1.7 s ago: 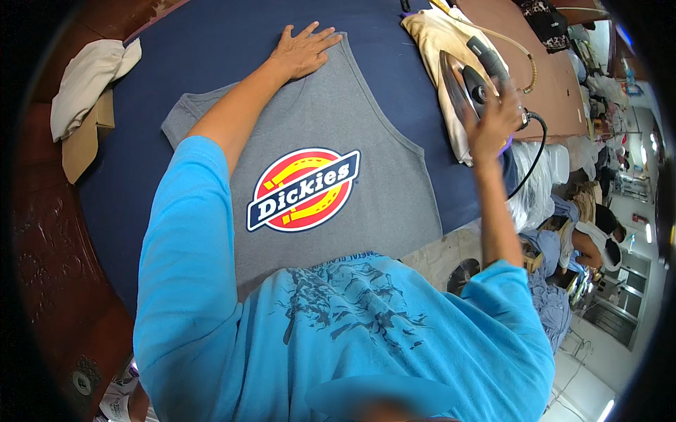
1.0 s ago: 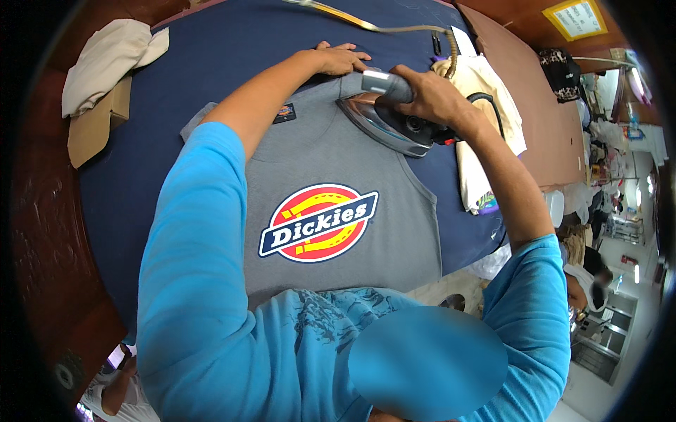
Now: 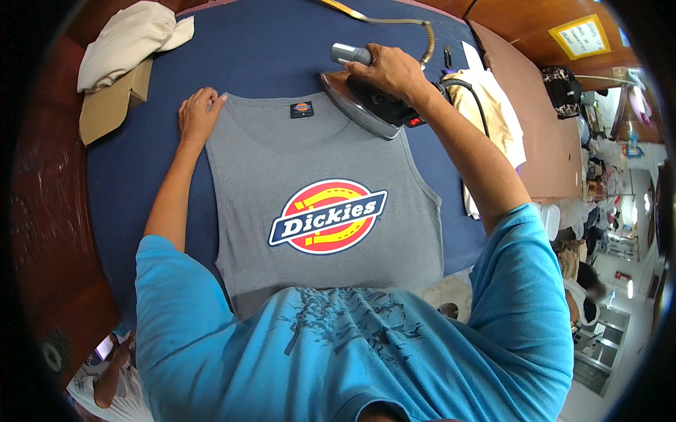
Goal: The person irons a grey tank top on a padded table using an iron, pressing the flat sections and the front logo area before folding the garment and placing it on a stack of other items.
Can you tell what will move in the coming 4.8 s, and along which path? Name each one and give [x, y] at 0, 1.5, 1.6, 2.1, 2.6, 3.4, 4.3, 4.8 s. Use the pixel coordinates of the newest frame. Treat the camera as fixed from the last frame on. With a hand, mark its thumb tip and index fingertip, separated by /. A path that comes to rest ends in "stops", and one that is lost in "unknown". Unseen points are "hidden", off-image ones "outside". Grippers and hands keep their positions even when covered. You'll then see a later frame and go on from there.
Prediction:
steam iron: [372, 100] [384, 86] [383, 81] [375, 89] [401, 90] [419, 159] [441, 212] [362, 116]
left hand: [224, 95]/[214, 100] [226, 96]/[213, 101] [227, 95]/[213, 101] [227, 96]/[212, 101] [227, 96]/[214, 100] [380, 89]/[390, 79] [334, 66]/[348, 45] [227, 87]/[219, 94]
right hand: [351, 67]/[370, 60] [369, 50]/[383, 43] [365, 46]/[379, 37] [358, 56]/[370, 46] [396, 50]/[415, 51] [416, 117]/[432, 120] [449, 197]/[468, 186] [344, 77]/[367, 72]

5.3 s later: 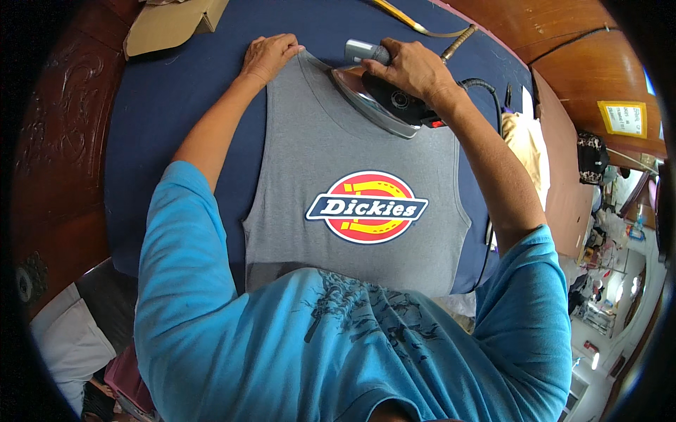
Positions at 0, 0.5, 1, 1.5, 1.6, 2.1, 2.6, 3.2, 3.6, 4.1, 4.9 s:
steam iron: [389, 98] [328, 107] [307, 85] [299, 131] [293, 157] [260, 235] [240, 252] [315, 104] [312, 128] [318, 73] [310, 88]
left hand: [304, 47]/[290, 49] [308, 47]/[296, 45] [234, 162]/[233, 164] [242, 213]/[233, 202] [234, 215]/[224, 209] [249, 281]/[238, 277] [254, 266]/[239, 263] [257, 191]/[235, 171] [255, 192]/[236, 172] [257, 196]/[237, 175] [262, 201]/[241, 180]
right hand: [365, 66]/[384, 54] [305, 93]/[323, 68] [259, 46]/[286, 30] [255, 127]/[266, 86] [272, 166]/[272, 124] [260, 249]/[240, 212] [226, 272]/[213, 234] [268, 82]/[293, 57] [268, 119]/[285, 87] [294, 38]/[313, 29] [285, 49]/[299, 33]

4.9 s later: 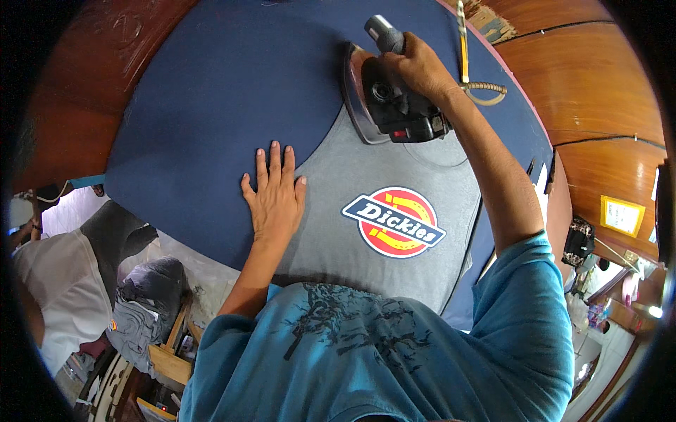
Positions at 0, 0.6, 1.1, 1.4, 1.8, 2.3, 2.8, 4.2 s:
steam iron: [389, 95] [417, 51] [463, 148] [445, 133] [437, 120] [476, 166] [489, 185] [491, 155]
left hand: [298, 180]/[285, 151] [294, 177]/[282, 149] [393, 67]/[386, 54] [390, 60]/[374, 55] [390, 59]/[373, 54] [389, 60]/[373, 56] [386, 57]/[369, 52] [384, 59]/[367, 53]
right hand: [387, 51]/[400, 43] [414, 9]/outside [467, 116]/[477, 115] [441, 94]/[454, 96] [430, 81]/[441, 80] [488, 131]/[493, 135] [505, 155]/[506, 164] [503, 120]/[505, 128]

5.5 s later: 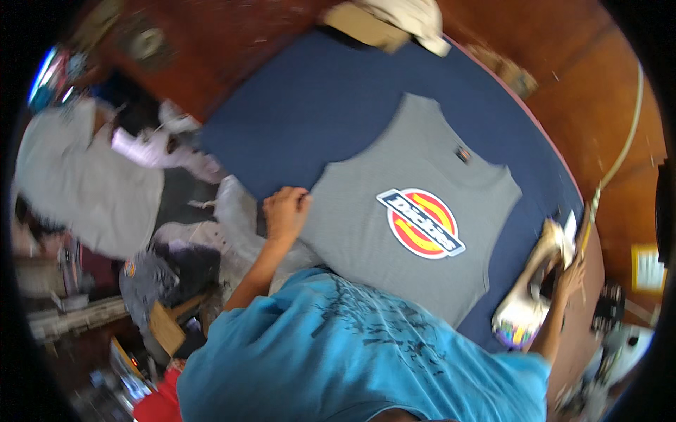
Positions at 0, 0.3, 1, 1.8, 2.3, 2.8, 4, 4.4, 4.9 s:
grey Dickies tank top: [417, 227] [425, 216] [438, 199] [441, 201] [432, 190] [374, 153] [417, 196] [420, 210] [412, 231]
left hand: [308, 199]/[305, 195] [319, 197]/[313, 191] [203, 343]/[210, 318] outside outside outside [292, 230]/[296, 215] [320, 190]/[313, 178] [307, 183]/[310, 179]
right hand: [565, 260]/[580, 253] [476, 288]/[485, 290] [478, 286]/[493, 281] [477, 284]/[493, 281] [475, 274]/[490, 269] [467, 258]/[480, 251] [467, 286]/[483, 282] [475, 289]/[476, 287] [473, 314]/[467, 320]

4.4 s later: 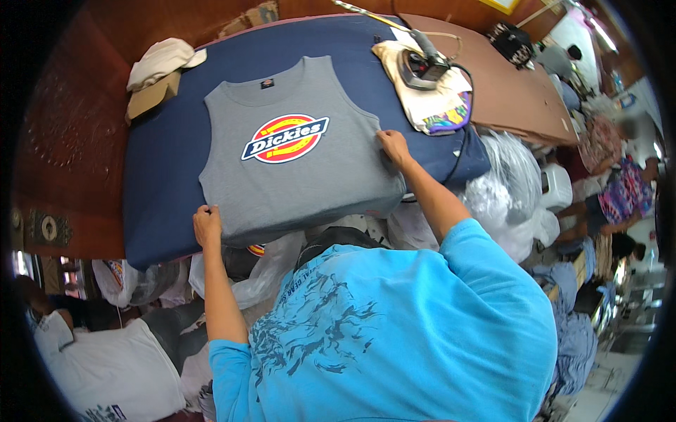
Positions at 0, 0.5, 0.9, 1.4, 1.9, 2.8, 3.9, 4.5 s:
grey Dickies tank top: [286, 145] [287, 153] [314, 202] [334, 181] [288, 139] [283, 150] stops
navy padded table cover: [264, 55] [264, 55] [264, 55] [264, 55] [264, 55] [264, 55] [295, 209] [300, 207]
left hand: [216, 206]/[207, 208] [199, 208]/[201, 205] [145, 238]/[147, 228] [114, 205]/[107, 175] [92, 162]/[95, 138] [205, 224]/[204, 219] [248, 245]/[255, 241] [260, 239]/[271, 241]
right hand: [378, 134]/[382, 134] [382, 136]/[385, 145] [483, 170]/[480, 171] [576, 153]/[576, 144] [506, 64]/[493, 27] [392, 141]/[384, 135] [392, 202]/[392, 204] [384, 199]/[385, 206]

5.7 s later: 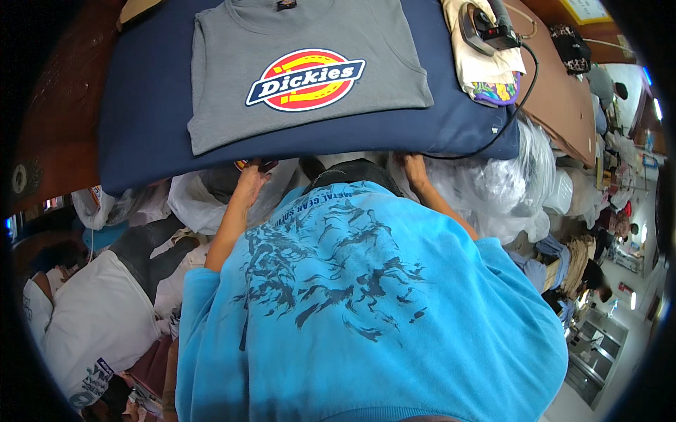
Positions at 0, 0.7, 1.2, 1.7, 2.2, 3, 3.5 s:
navy padded table cover: [312, 137] outside stops
left hand: [258, 158]/[268, 158] [215, 134]/[201, 117] [190, 50]/[188, 45] [189, 34]/[180, 29] [214, 21]/[213, 17] [218, 26]/[212, 16] [214, 19]/[217, 16]
right hand: [400, 150]/[396, 158] [388, 75]/[399, 58] [376, 8]/outside outside outside outside outside

